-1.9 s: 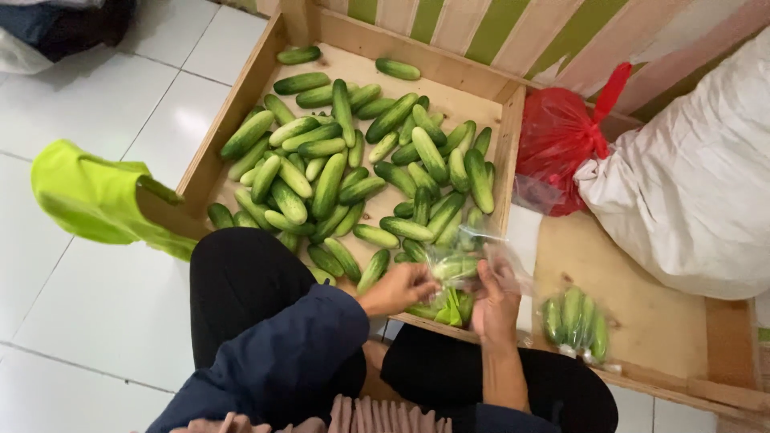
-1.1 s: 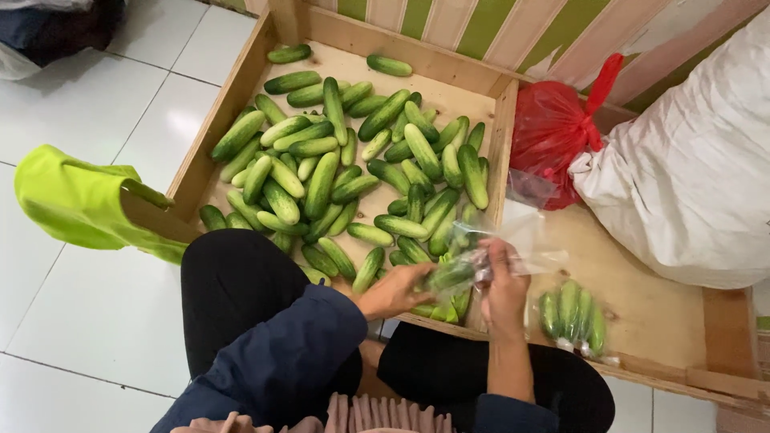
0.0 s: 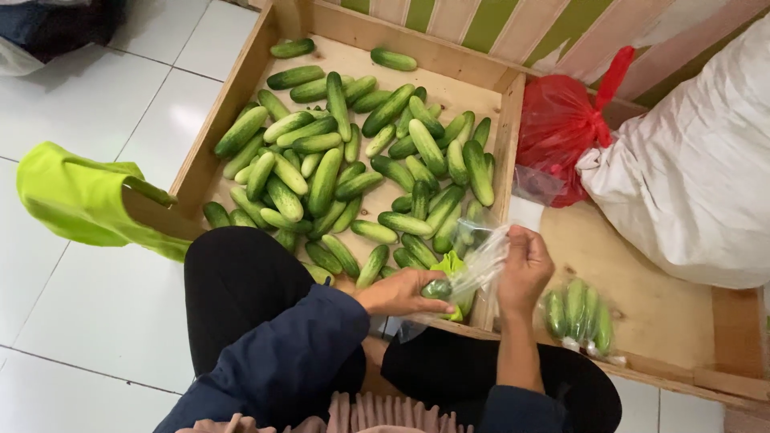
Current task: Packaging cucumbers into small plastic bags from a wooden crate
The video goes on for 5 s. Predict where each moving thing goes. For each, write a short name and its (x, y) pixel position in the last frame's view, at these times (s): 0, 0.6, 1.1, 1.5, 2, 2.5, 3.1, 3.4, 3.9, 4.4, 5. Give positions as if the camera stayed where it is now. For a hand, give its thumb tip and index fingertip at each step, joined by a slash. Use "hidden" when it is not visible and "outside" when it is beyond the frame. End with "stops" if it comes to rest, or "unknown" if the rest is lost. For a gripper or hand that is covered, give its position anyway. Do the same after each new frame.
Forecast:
clear plastic bag with a cucumber: (448, 284) (436, 282) (415, 308) (409, 326) (408, 317) (394, 318) (394, 310) (399, 310) (409, 292) (415, 293) (421, 282)
left hand: (451, 313)/(447, 296) (447, 297)/(445, 291) (447, 309)/(446, 295) (447, 317)/(443, 323) (453, 294)/(446, 314) (447, 285)/(433, 310) (447, 278)/(416, 297) (444, 289)/(442, 295) (435, 253)/(442, 248) (431, 257)/(434, 251) (437, 268)/(435, 262)
right hand: (515, 231)/(505, 235) (488, 283)/(474, 254) (459, 288)/(457, 286) (460, 317)/(455, 316) (484, 276)/(489, 301) (457, 308)/(444, 277) (458, 301)/(467, 295) (457, 279)/(464, 292) (445, 255)/(439, 261) (430, 271)/(432, 267) (441, 264)/(434, 265)

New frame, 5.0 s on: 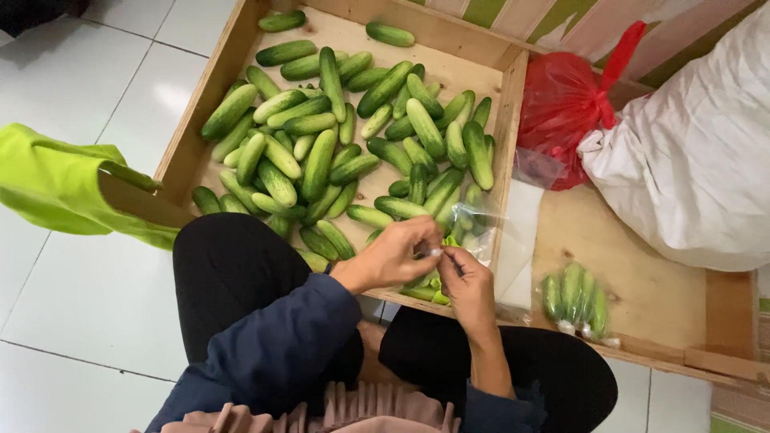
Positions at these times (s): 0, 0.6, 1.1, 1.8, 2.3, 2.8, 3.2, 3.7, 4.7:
clear plastic bag with a cucumber: (420, 272) (420, 269) (429, 269) (438, 271) (448, 281) (435, 279) (437, 280) (447, 288) (447, 287)
left hand: (437, 258)/(436, 252) (431, 243)/(426, 244) (430, 244)/(429, 245) (432, 250)/(437, 247) (441, 261)/(447, 254) (441, 254)/(440, 241) (441, 252)/(438, 243) (443, 260)/(443, 251) (444, 258)/(444, 250)
right hand: (440, 252)/(434, 253) (435, 249)/(442, 252) (441, 262)/(458, 222) (444, 254)/(441, 247) (447, 257)/(451, 251) (445, 251)/(445, 249) (443, 251)/(447, 247) (449, 254)/(454, 253) (448, 255)/(455, 254)

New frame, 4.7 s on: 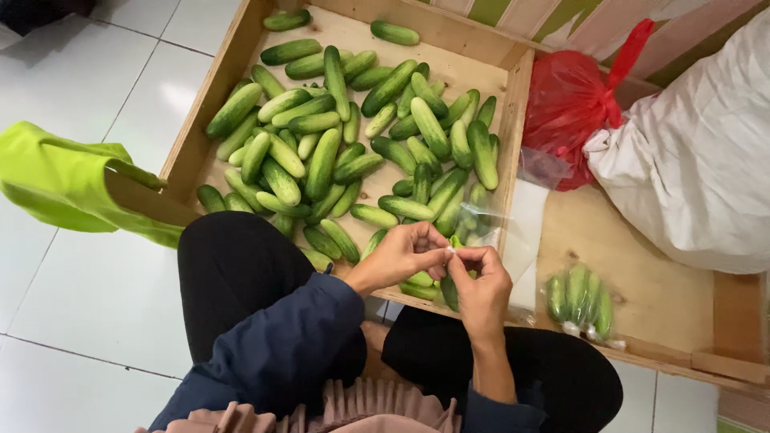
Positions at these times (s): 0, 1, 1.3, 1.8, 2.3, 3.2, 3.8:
clear plastic bag with a cucumber: (450, 286) (448, 290) (448, 288) (452, 289) (450, 288) (497, 282) (587, 307)
left hand: (447, 257)/(448, 249) (444, 258)/(450, 249) (446, 258)/(455, 254) (452, 254)/(455, 251) (454, 250)/(458, 251) (515, 248)/(515, 250) (579, 309)/(578, 288)
right hand: (451, 254)/(459, 253) (454, 255)/(460, 251) (458, 254)/(465, 252) (460, 255)/(464, 247) (462, 256)/(464, 245) (504, 264)/(509, 252) (622, 298)/(624, 303)

